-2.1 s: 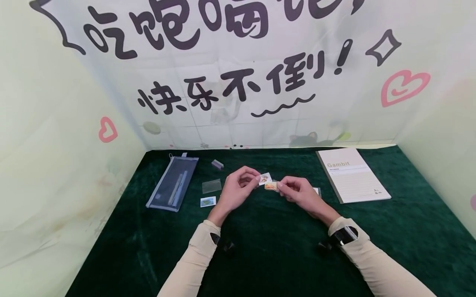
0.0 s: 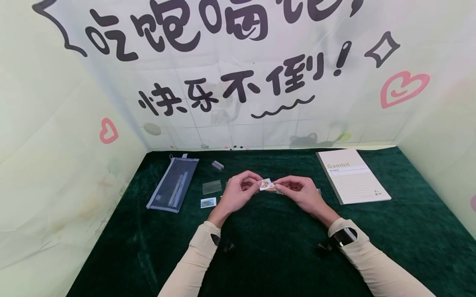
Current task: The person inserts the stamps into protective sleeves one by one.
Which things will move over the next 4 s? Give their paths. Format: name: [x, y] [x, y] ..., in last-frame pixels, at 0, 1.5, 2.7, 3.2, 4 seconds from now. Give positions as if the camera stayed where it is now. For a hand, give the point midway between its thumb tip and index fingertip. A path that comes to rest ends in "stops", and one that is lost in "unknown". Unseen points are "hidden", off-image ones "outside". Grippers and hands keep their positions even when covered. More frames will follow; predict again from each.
left hand: [263, 182] [265, 186] [269, 190] stops

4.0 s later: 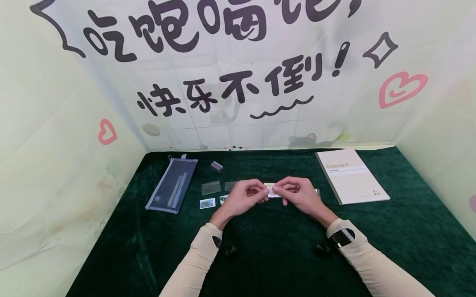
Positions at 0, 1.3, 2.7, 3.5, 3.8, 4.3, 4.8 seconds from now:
white stamp with red picture: [271, 191] [253, 186] hidden hidden hidden [257, 186] [257, 186]
clear protective sleeve: [272, 191] [254, 186] hidden hidden hidden [259, 186] [259, 186]
dark teal landscape stamp: [223, 200] [223, 200] [223, 200] [228, 196] [249, 193] [272, 197] [275, 196]
clear protective sleeve: [230, 186] [233, 186] hidden hidden hidden [254, 185] [262, 185]
left hand: [269, 192] [234, 183] [228, 181] [232, 179] [238, 180] [252, 181] [260, 183]
right hand: [277, 189] [254, 183] [235, 193] [237, 196] [257, 194] [277, 196] [278, 194]

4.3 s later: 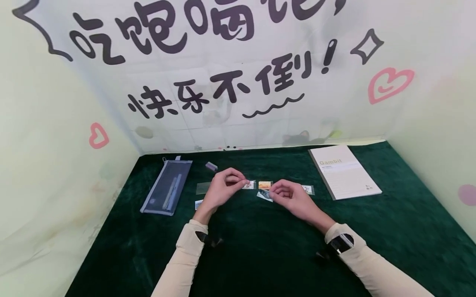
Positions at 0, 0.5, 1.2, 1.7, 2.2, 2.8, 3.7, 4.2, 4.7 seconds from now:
clear protective sleeve: [248, 184] [254, 185] [255, 188] [255, 186] stops
left hand: [246, 180] [253, 182] [253, 184] [253, 183] [254, 184] stops
right hand: [270, 194] [272, 192] [275, 188] stops

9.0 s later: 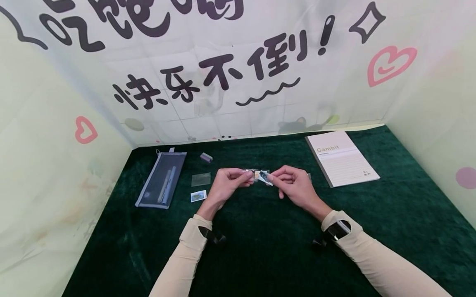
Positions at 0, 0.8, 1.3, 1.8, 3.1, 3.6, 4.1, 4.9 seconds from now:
left hand: [252, 173] [253, 173] [253, 173] [253, 173] [257, 179] stops

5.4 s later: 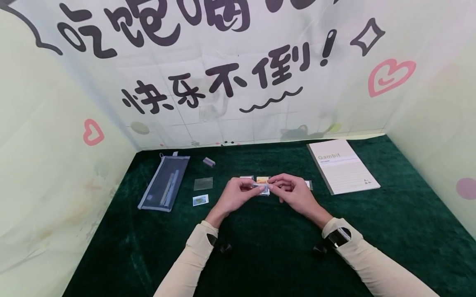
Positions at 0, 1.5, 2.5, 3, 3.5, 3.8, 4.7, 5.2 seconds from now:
dark teal landscape stamp: [263, 190] [239, 191] [224, 194] stops
clear protective sleeve: [262, 190] [238, 191] [223, 194] stops
light blue stamp: [201, 200] hidden [199, 200] [198, 200] [200, 201] [200, 202] [237, 190] [255, 189]
clear protective sleeve: [203, 183] [203, 183] [203, 183] [203, 183] [203, 185] [204, 186] [242, 172] [271, 188]
left hand: [264, 189] [218, 197] [200, 202] [199, 201] [198, 201] [199, 201] [236, 187] [258, 186]
right hand: [270, 184] [245, 187] [228, 190] [216, 182] [209, 183] [209, 184] [251, 175] [278, 185]

